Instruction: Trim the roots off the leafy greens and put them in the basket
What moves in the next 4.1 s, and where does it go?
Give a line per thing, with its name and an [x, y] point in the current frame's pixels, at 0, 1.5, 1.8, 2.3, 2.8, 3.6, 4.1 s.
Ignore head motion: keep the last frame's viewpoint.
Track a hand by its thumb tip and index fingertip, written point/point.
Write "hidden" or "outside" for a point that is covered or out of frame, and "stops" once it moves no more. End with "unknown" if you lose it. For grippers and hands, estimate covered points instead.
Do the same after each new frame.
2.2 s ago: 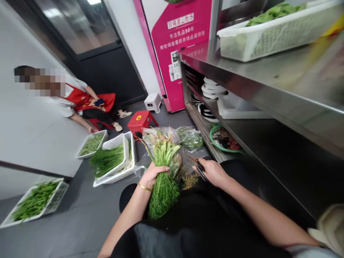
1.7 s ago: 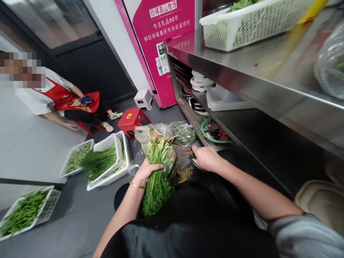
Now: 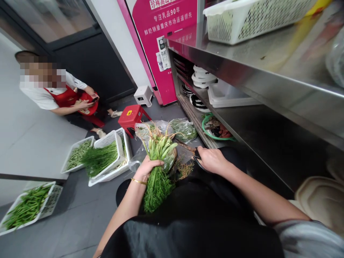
black-handled scissors: [192, 150] [197, 150] [181, 160] [180, 157] [179, 157] [180, 160] [185, 152]
left hand: [164, 163]/[162, 158] [165, 160]/[162, 157] [165, 159]/[162, 154] [167, 162]/[165, 157] [169, 164]/[169, 160] [170, 166]/[170, 161] [165, 163]/[165, 157]
right hand: [192, 156]/[200, 153] [192, 156]/[197, 157] [182, 166]/[188, 162] [184, 163]/[189, 158] [183, 163]/[188, 157] [186, 164]/[190, 161] [188, 159]/[194, 154]

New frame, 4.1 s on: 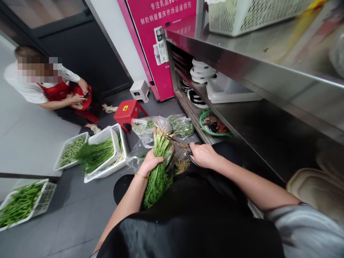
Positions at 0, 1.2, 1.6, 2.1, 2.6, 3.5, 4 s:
bunch of leafy greens: [159, 163] [155, 158] [152, 157] [153, 158] [153, 159] [148, 156] [147, 158]
black-handled scissors: [183, 146] [187, 151] [185, 152] [187, 149] [191, 150] [187, 157] [181, 152]
left hand: [164, 158]/[163, 152] [159, 155]/[155, 146] [155, 154]/[151, 145] [158, 155]/[154, 145] [158, 155]/[154, 145] [154, 153]/[152, 139] [157, 154]/[157, 141]
right hand: [186, 153]/[192, 149] [183, 156]/[191, 155] [182, 159]/[191, 156] [184, 155]/[194, 152] [188, 155]/[195, 154] [183, 162]/[191, 160] [182, 158]/[188, 155]

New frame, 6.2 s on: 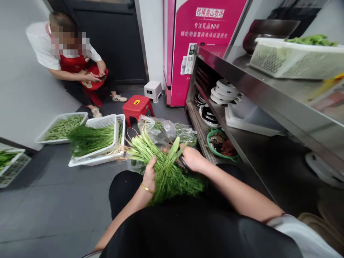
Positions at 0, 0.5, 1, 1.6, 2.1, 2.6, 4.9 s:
bunch of leafy greens: [164, 167] [150, 155] [159, 160] [158, 157] [165, 160] [166, 159] [177, 163]
black-handled scissors: [177, 158] [161, 141] [160, 138] [173, 144] [186, 145] [202, 145] [189, 115]
left hand: [156, 156]/[161, 152] [156, 153]/[155, 148] [156, 156]/[162, 150] [156, 148]/[159, 142] [165, 156]/[169, 148] [169, 157]/[173, 147] [181, 170]/[181, 165]
right hand: [174, 160]/[173, 153] [155, 150]/[163, 146] [161, 147]/[161, 141] [170, 154]/[172, 149] [177, 153]/[180, 148] [195, 152]/[197, 150] [187, 132]/[191, 127]

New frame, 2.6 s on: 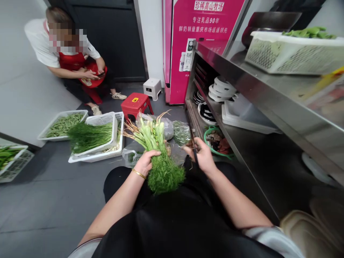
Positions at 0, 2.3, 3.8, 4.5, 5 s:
bunch of leafy greens: [159, 155] [168, 159] [165, 161] stops
black-handled scissors: [193, 142] [179, 112] [193, 156] [193, 159] [207, 169]
left hand: [161, 153]/[166, 144] [172, 166]/[172, 161] [167, 164]/[174, 165] [163, 164]/[168, 165] [169, 164]/[169, 162]
right hand: [185, 149]/[188, 147] [176, 128]/[181, 124] [192, 165]/[201, 160] [193, 169]/[202, 167] [201, 174]/[208, 172]

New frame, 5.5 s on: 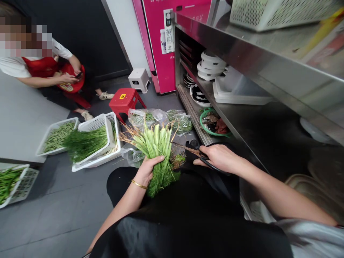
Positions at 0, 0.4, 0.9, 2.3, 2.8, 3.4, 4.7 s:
black-handled scissors: [196, 153] [198, 157] [200, 151] [199, 153] [198, 150] [200, 158] [210, 155]
left hand: [165, 158]/[161, 151] [167, 166]/[165, 159] [169, 165]/[167, 157] [171, 165]/[168, 159] [171, 164]/[169, 157] [171, 170]/[169, 162] [169, 169]/[169, 159]
right hand: [194, 161]/[203, 157] [198, 163]/[207, 161] [197, 159]/[205, 155] [197, 162]/[205, 158] [198, 157]/[208, 152] [199, 165]/[206, 164] [205, 158]/[212, 158]

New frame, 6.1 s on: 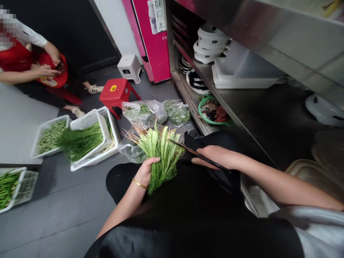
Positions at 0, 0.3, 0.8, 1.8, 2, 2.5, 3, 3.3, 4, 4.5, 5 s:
bunch of leafy greens: [160, 156] [163, 154] [164, 158] [169, 154] [170, 154] [170, 155] [170, 156] [169, 155] [170, 156] [173, 158] [173, 158]
black-handled scissors: [196, 154] [206, 156] [207, 155] [198, 156] [195, 151] [198, 149] [206, 147] [207, 156] [212, 143] [202, 144] [203, 147]
left hand: [160, 160]/[162, 162] [164, 160]/[165, 161] [170, 176]/[171, 164] [178, 164]/[176, 154] [179, 165]/[178, 156] [180, 167]/[181, 157] [179, 167]/[179, 157] [179, 166]/[178, 157] [179, 167]/[179, 157] [181, 170]/[182, 160] [180, 171]/[183, 159]
right hand: [192, 160]/[202, 162] [201, 163]/[211, 164] [207, 160]/[217, 161] [197, 162]/[204, 159] [192, 158]/[201, 153] [196, 156]/[205, 149] [203, 154]/[211, 154] [204, 161]/[212, 161] [205, 152]/[212, 153] [201, 151]/[210, 144] [203, 151]/[211, 149]

